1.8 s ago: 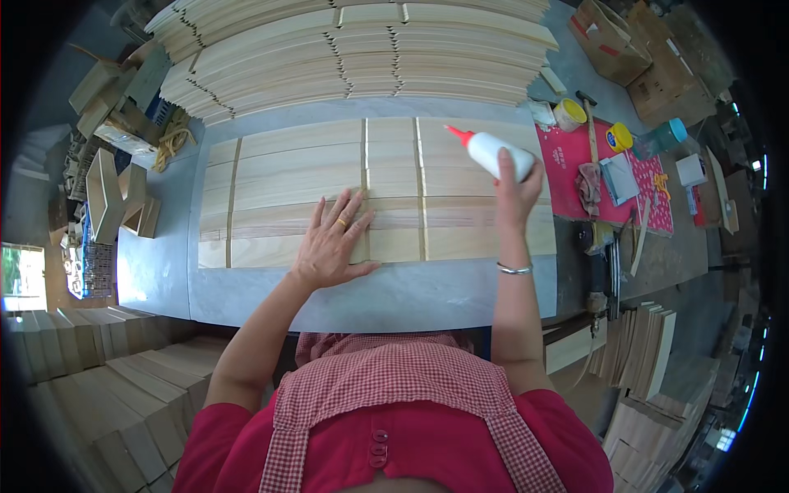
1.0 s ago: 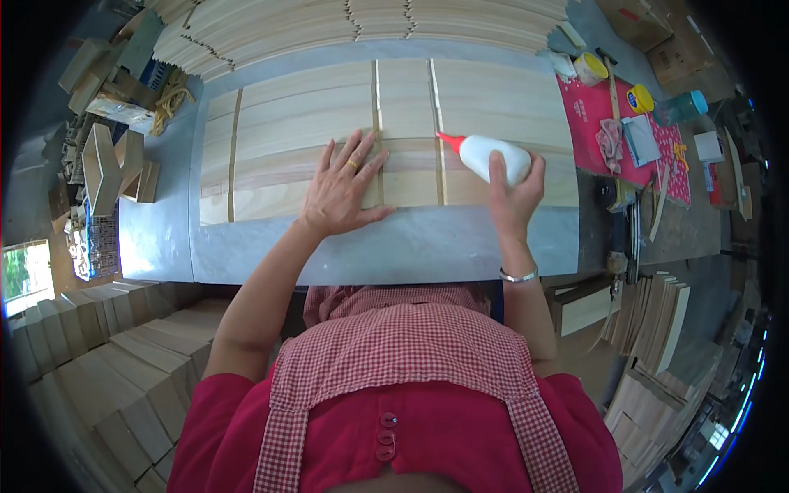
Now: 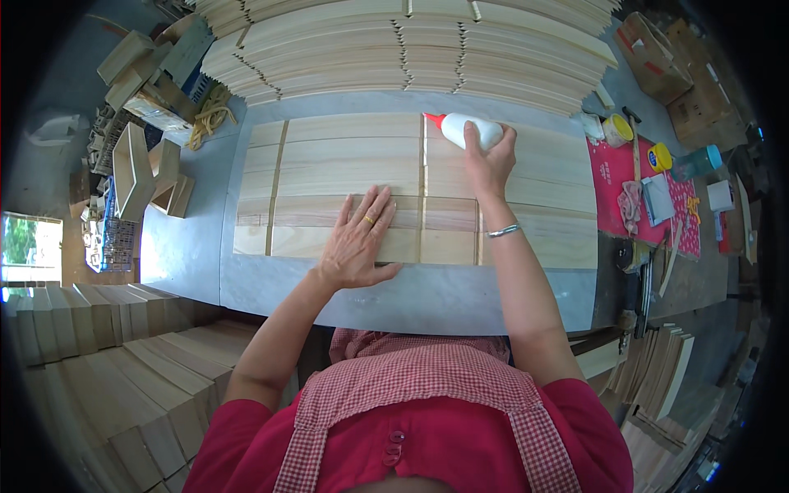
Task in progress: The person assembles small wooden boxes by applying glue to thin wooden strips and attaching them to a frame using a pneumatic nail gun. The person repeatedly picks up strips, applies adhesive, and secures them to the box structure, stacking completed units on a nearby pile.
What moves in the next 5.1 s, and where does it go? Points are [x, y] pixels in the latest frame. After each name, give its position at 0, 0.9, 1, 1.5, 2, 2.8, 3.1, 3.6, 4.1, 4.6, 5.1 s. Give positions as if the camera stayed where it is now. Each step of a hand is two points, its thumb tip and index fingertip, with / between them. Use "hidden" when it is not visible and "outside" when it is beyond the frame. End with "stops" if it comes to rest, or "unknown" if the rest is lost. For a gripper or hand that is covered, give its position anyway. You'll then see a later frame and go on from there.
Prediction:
white glue bottle with red nozzle: [469, 132] [471, 275] [460, 237] [328, 118] [314, 158] [300, 244] [276, 200] [217, 211] [219, 186] [226, 143] [233, 118]
left hand: [396, 264]/[389, 203] [395, 257]/[389, 199] [401, 260]/[394, 199] [406, 267]/[398, 212] [411, 260]/[399, 201] [407, 264]/[400, 206] [408, 263]/[403, 206] [413, 266]/[408, 213] [408, 263]/[400, 202] [407, 265]/[401, 201] unknown
right hand: [468, 122]/[496, 123] [482, 272]/[499, 257] [466, 234]/[483, 217] [322, 113]/[355, 103] [308, 152]/[340, 133] [293, 250]/[321, 213] [271, 197]/[291, 163] [208, 212]/[210, 185] [210, 189]/[209, 165] [215, 147]/[216, 125] [223, 122]/[223, 101]

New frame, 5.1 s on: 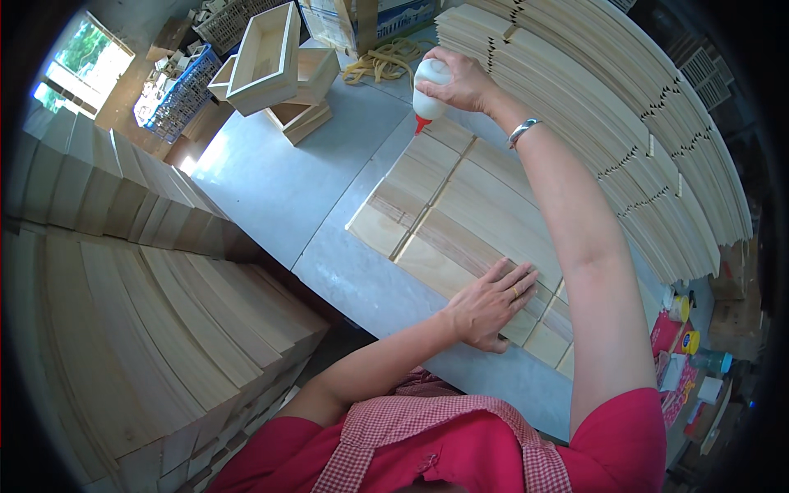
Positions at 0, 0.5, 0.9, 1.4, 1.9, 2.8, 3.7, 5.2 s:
white glue bottle with red nozzle: [430, 91] [442, 81] [447, 80] [488, 146] [650, 359] [665, 331] stops
grooved wooden strip that folds into a box frame: [513, 325] [513, 325] [513, 325] hidden hidden [539, 301] [536, 316] [555, 332]
right hand: [417, 86]/[424, 65] [431, 77]/[438, 54] [436, 77]/[446, 53] [510, 127]/[505, 127] [652, 371]/[655, 371] [577, 367]/[601, 354] [605, 379]/[610, 376] [565, 391]/[570, 384]

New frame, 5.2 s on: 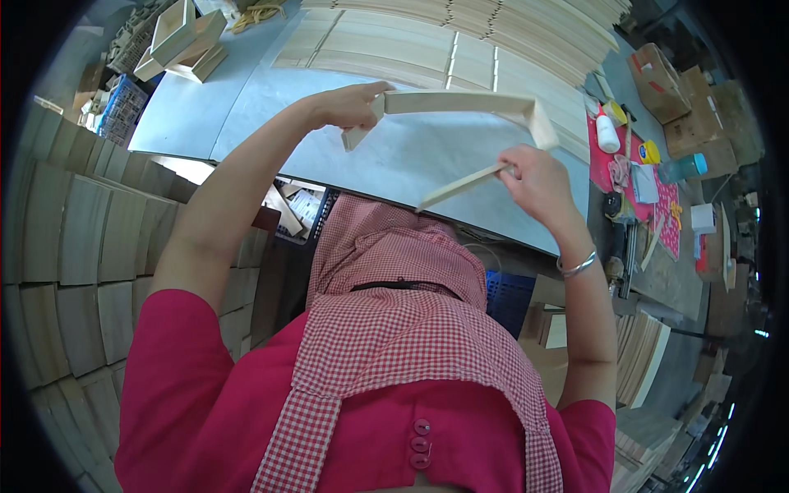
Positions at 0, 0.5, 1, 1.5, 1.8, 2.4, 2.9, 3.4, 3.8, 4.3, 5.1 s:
grooved wooden strip that folds into a box frame: [459, 123] [455, 156] [456, 157] [454, 155] [458, 157] [481, 124] [494, 119] [474, 165] [462, 170] [467, 167] [519, 126]
yellow pneumatic nail gun: [620, 224] [620, 224] [620, 224] [620, 224] [620, 224] [620, 224] [620, 224] [620, 224] [620, 224] [620, 224] [646, 244]
left hand: [366, 128]/[393, 98] [407, 123]/[405, 113] [381, 179]/[400, 116] [379, 173]/[401, 117] [388, 167]/[404, 114] [430, 115]/[424, 132] [442, 114]/[428, 125] [392, 176]/[400, 124] [374, 192]/[393, 129] [391, 188]/[394, 130] [462, 144]/[459, 86]
right hand: [504, 174]/[507, 167] [460, 186]/[468, 178] [462, 188]/[470, 180] [375, 164]/[402, 161] [390, 156]/[408, 153] [395, 181]/[397, 144] [430, 161]/[425, 134] [613, 176]/[615, 192] [605, 173]/[611, 176] [610, 171]/[623, 175] [631, 240]/[635, 247]

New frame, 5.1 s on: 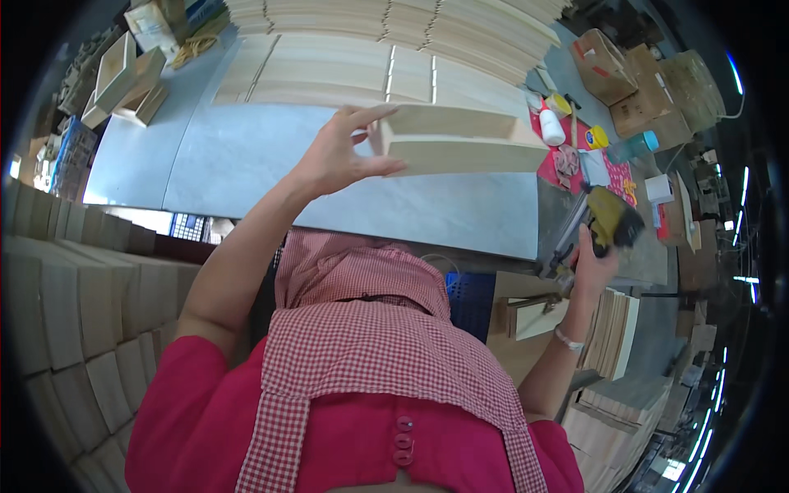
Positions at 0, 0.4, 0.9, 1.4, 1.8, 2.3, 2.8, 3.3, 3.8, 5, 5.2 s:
grooved wooden strip that folds into a box frame: [456, 139] [444, 156] [435, 167] [434, 166] [432, 163] [434, 164] [436, 163] [435, 165] [436, 165] [466, 108] [487, 109]
yellow pneumatic nail gun: [599, 228] [522, 239] [571, 212] [559, 214] [559, 214] [559, 214] [559, 214] [559, 214] [559, 214] [566, 215] [568, 214]
left hand: [400, 166]/[392, 108] [392, 200]/[393, 138] [377, 209]/[384, 154] [379, 209]/[383, 153] [369, 204]/[381, 150] [368, 202]/[381, 149] [370, 199]/[380, 147] [370, 199]/[381, 146] [371, 196]/[380, 145] [414, 82]/[464, 18] [461, 86]/[485, 43]
right hand: [583, 227]/[589, 231] [491, 257]/[500, 249] [563, 237]/[585, 221] [393, 209]/[418, 188] [373, 201]/[398, 190] [374, 200]/[398, 190] [373, 197]/[395, 190] [372, 198]/[397, 189] [374, 196]/[396, 189] [558, 231]/[586, 217] [561, 228]/[581, 221]

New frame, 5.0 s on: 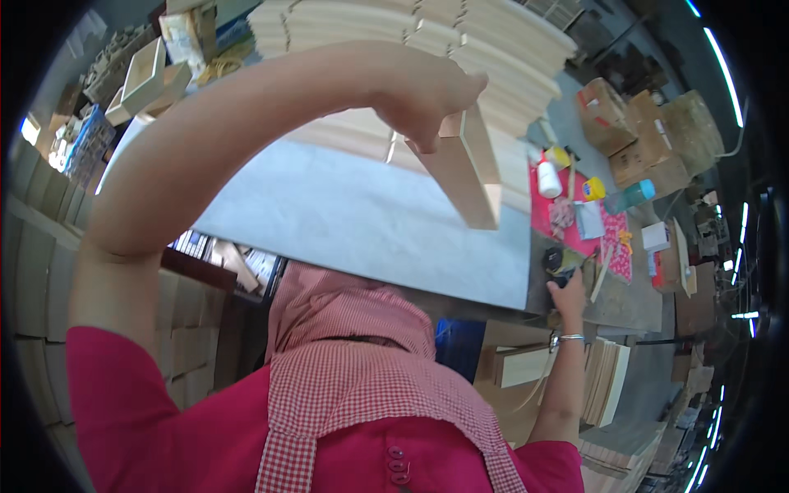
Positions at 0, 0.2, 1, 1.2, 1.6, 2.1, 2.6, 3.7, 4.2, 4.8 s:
grooved wooden strip that folds into a box frame: [466, 166] [485, 168] [501, 193] [503, 195] [503, 198] [503, 196] [513, 203] [515, 208] [514, 208] [378, 224]
yellow pneumatic nail gun: [560, 269] [562, 267] [649, 199] [644, 180] [632, 170] [629, 162] [658, 185] [632, 176] [631, 172] [626, 221]
left hand: [421, 139]/[473, 78] [463, 145]/[491, 103] [503, 176]/[510, 137] [508, 175]/[513, 140] [513, 184]/[517, 147] [515, 179]/[525, 146] [542, 204]/[570, 158] [529, 211]/[572, 165] [532, 208]/[572, 162] [442, 228]/[462, 221]
right hand: [550, 284]/[579, 270] [553, 281]/[575, 274] [644, 236]/[661, 184] [635, 220]/[651, 163] [625, 218]/[633, 156] [624, 211]/[633, 146] [648, 229]/[663, 176] [627, 221]/[639, 170] [627, 219]/[639, 158] [623, 252]/[642, 217]

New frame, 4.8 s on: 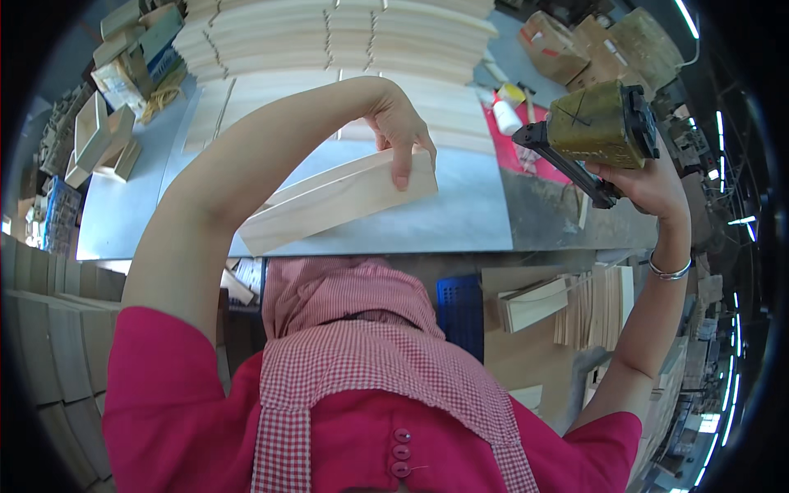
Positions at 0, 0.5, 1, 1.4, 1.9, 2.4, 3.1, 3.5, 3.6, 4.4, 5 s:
grooved wooden strip that folds into a box frame: [341, 200] [333, 191] [330, 174] [300, 173] [315, 176] stops
yellow pneumatic nail gun: [589, 136] [515, 146] [513, 175] [514, 194] [545, 184] [537, 218] [547, 238] [557, 242] [556, 236] [534, 225] [531, 226]
left hand: [401, 186]/[424, 176] [376, 190]/[377, 146] [348, 203]/[341, 157] [287, 205]/[290, 151] [350, 204]/[363, 152] [406, 190]/[415, 156] [510, 276]/[511, 257] [471, 301]/[462, 285] [466, 310]/[456, 299] [481, 272]/[474, 288] [475, 272]/[470, 289]
right hand: [594, 167]/[605, 127] [519, 180]/[526, 136] [508, 202]/[522, 172] [517, 218]/[534, 184] [530, 194]/[540, 194] [530, 215]/[524, 228] [544, 234]/[532, 246] [571, 235]/[558, 242] [573, 229]/[560, 237] [551, 161]/[556, 160] [556, 160]/[559, 160]

